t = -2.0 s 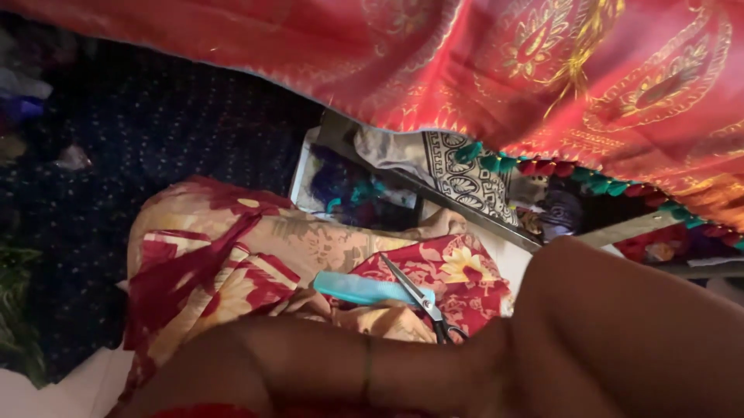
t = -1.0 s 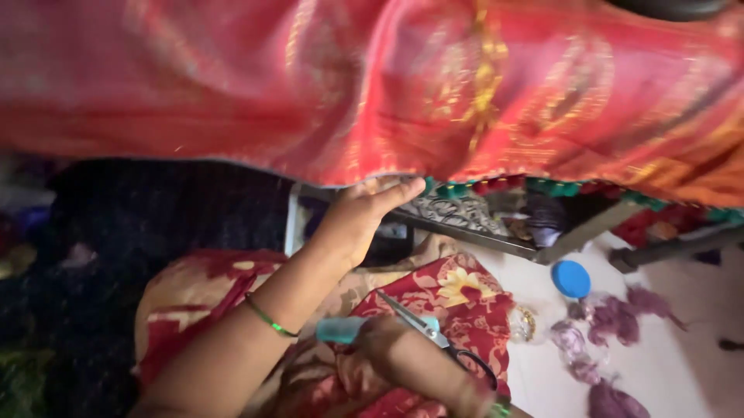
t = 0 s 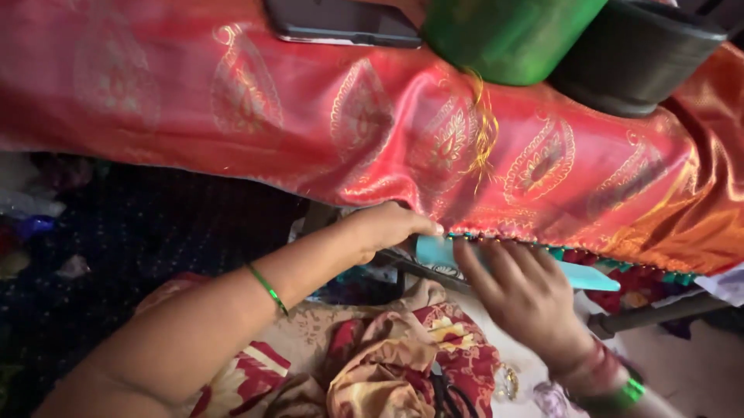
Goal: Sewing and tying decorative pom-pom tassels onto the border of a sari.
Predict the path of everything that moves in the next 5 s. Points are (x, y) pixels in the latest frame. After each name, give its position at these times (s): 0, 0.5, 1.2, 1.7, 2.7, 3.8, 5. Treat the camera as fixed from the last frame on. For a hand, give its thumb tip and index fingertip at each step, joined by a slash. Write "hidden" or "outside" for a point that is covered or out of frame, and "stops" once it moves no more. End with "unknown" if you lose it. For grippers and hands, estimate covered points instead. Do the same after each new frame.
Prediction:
light blue tail comb: (500, 264) (357, 388) (346, 371) stops
red paisley sari with tassels: (389, 134) (404, 137) (381, 172) (375, 161) (392, 155) (389, 153) (375, 140)
single gold thread strand: hidden hidden hidden hidden (469, 218) (418, 296) (395, 279)
left hand: (438, 229)/(438, 241) (432, 249)/(436, 258) outside (346, 280)/(357, 274) (425, 258)/(430, 260) (423, 255)/(431, 262) (417, 246)/(425, 251)
right hand: (472, 284)/(451, 251) (411, 351)/(409, 328) (451, 235)/(433, 260) (443, 270)/(421, 283) (472, 234)/(464, 230) (426, 317)/(423, 307) (409, 299)/(419, 275)

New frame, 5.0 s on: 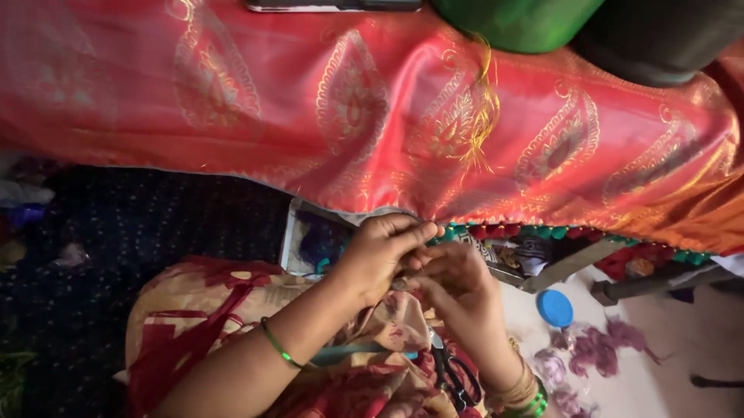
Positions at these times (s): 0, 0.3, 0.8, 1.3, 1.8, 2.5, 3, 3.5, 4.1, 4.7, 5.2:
red paisley sari with tassels: (384, 116) (390, 117) (389, 107) (393, 110) (396, 114) (399, 122) (401, 124) (404, 132) (396, 131) (389, 124) (384, 118)
single gold thread strand: (406, 265) (457, 239) (413, 213) (438, 218) (438, 231) (434, 245) (424, 236) (442, 252) (418, 254) (426, 248) (435, 250)
left hand: (428, 229)/(436, 234) (438, 244)/(430, 249) (425, 226)/(429, 223) (429, 231)/(428, 223) (427, 232)/(425, 225) (429, 245)/(434, 243) (426, 248)/(419, 240) (429, 249)/(427, 243) (420, 234)/(414, 242) (423, 256)/(417, 249) (418, 256)/(420, 252)
right hand: (422, 286)/(432, 260) (480, 246)/(472, 237) (421, 204)/(412, 198) (447, 217)/(435, 199) (464, 247)/(443, 237) (453, 251)/(450, 237) (442, 237)/(415, 221) (450, 244)/(452, 234) (439, 243)/(435, 242) (434, 243)/(439, 242) (455, 256)/(446, 239)

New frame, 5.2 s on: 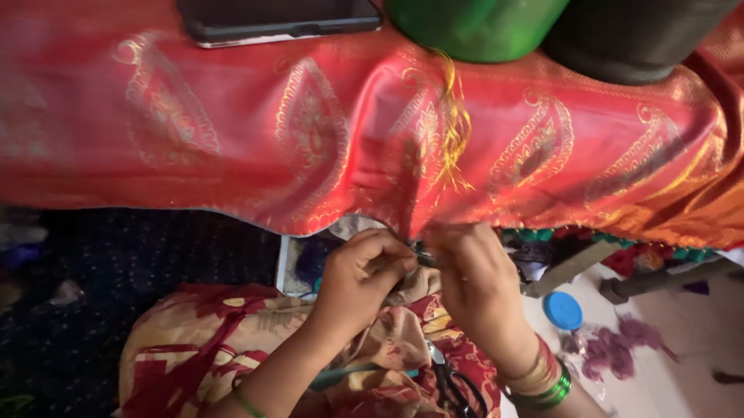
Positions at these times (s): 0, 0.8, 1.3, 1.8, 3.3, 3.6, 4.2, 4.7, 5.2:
black-handled scissors: (437, 359) (437, 359) (437, 359) (437, 359) (437, 359) (437, 359) (437, 359) (437, 331) (489, 384)
red paisley sari with tassels: (360, 128) (365, 131) (358, 135) (366, 136) (356, 124) (354, 136) (352, 130) (375, 140) (359, 125)
single gold thread strand: (421, 255) (413, 258) (409, 267) (407, 254) (410, 244) (424, 265) (409, 252) (398, 224) (406, 206)
left hand: (406, 262)/(407, 258) (406, 269)/(403, 266) (417, 289)/(410, 274) (394, 260)/(394, 252) (405, 254)/(398, 245) (418, 270)/(416, 261) (390, 239)/(390, 242) (394, 243)/(392, 243) (387, 209)/(382, 208)
right hand: (440, 260)/(429, 244) (429, 257)/(428, 247) (419, 268)/(420, 262) (434, 266)/(425, 254) (430, 253)/(424, 236) (431, 276)/(431, 259) (433, 257)/(434, 252) (447, 359)/(442, 343) outside/(498, 411)

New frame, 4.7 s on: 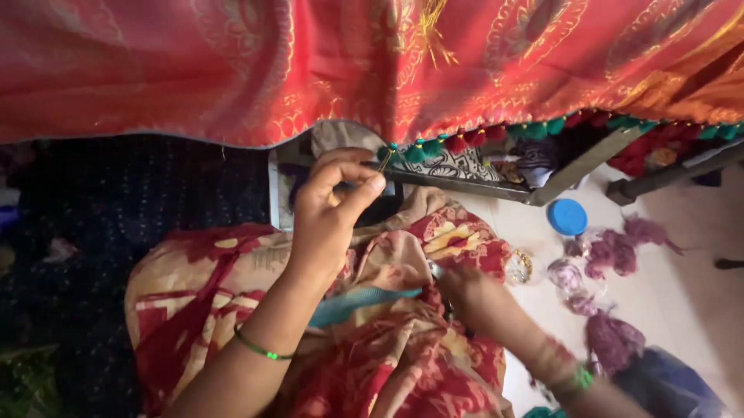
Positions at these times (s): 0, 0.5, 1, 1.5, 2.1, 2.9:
black-handled scissors: (436, 273) (491, 318) (461, 229) (492, 235) (495, 187) (442, 277)
red paisley sari with tassels: (349, 64) (329, 46) (297, 12) (294, 15) (282, 6) (309, 28)
single gold thread strand: (384, 163) (391, 141) (374, 149) hidden hidden hidden
left hand: (381, 185)/(378, 184) (370, 147)/(364, 146) (360, 157)/(351, 164) (361, 169)/(365, 152) (351, 174)/(355, 179) (346, 254)/(345, 251)
right hand: (447, 299)/(441, 285) (498, 353)/(499, 342) (494, 294)/(490, 283) (508, 290)/(518, 267) (530, 236)/(561, 198) (477, 305)/(465, 279)

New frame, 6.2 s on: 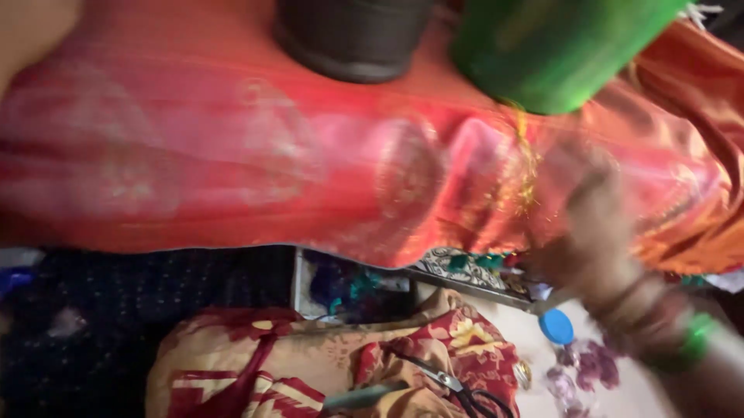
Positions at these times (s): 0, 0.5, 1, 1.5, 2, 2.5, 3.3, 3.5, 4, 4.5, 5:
black-handled scissors: (450, 382) (439, 389) (478, 362) (540, 320) (515, 304) (505, 355) (451, 380) (447, 376) (480, 359) (608, 313) (601, 291)
red paisley sari with tassels: (413, 168) (413, 168) (413, 168) (402, 167) (393, 160) (391, 160) (385, 156) (379, 151) (392, 162) (388, 161) (392, 156)
left hand: (64, 49)/(65, 42) (409, 272)/(408, 260) (439, 280)/(429, 263) (436, 269)/(442, 270) (428, 274)/(435, 276) (397, 283)/(391, 253) (453, 246)/(453, 237) (447, 264)/(441, 260) (432, 256)/(454, 241) (482, 274)/(483, 250) (497, 254)/(505, 250)
right hand: (495, 211)/(500, 175) outside/(457, 411) unknown

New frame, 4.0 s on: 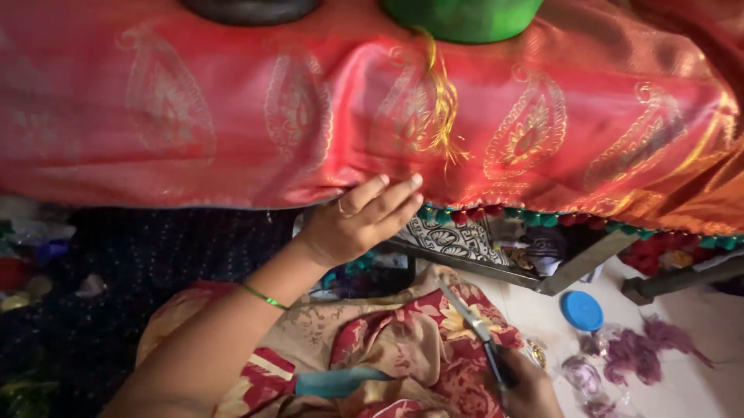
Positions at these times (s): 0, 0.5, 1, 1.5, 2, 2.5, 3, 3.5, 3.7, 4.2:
black-handled scissors: (480, 330) (592, 268) (571, 239) (555, 239) (559, 242) (604, 229) (535, 232) (538, 234) (551, 230) (569, 228)
red paisley sari with tassels: (360, 116) (339, 109) (335, 100) (332, 102) stops
left hand: (397, 212)/(420, 195) (427, 222)/(432, 196) (430, 195)/(446, 191) (422, 197)/(438, 192) (414, 196)/(428, 192) (397, 186)/(416, 182) (406, 183)/(414, 180) (405, 186)/(416, 183) (409, 189)/(413, 185) (395, 178)/(412, 177)
right hand: (491, 376)/(491, 354) (566, 337)/(601, 300) (579, 332)/(614, 266) (568, 330)/(606, 270) (577, 334)/(614, 275) (595, 327)/(620, 276) (546, 317)/(581, 270) (553, 322)/(586, 270) (562, 313)/(596, 268) (573, 316)/(612, 262)

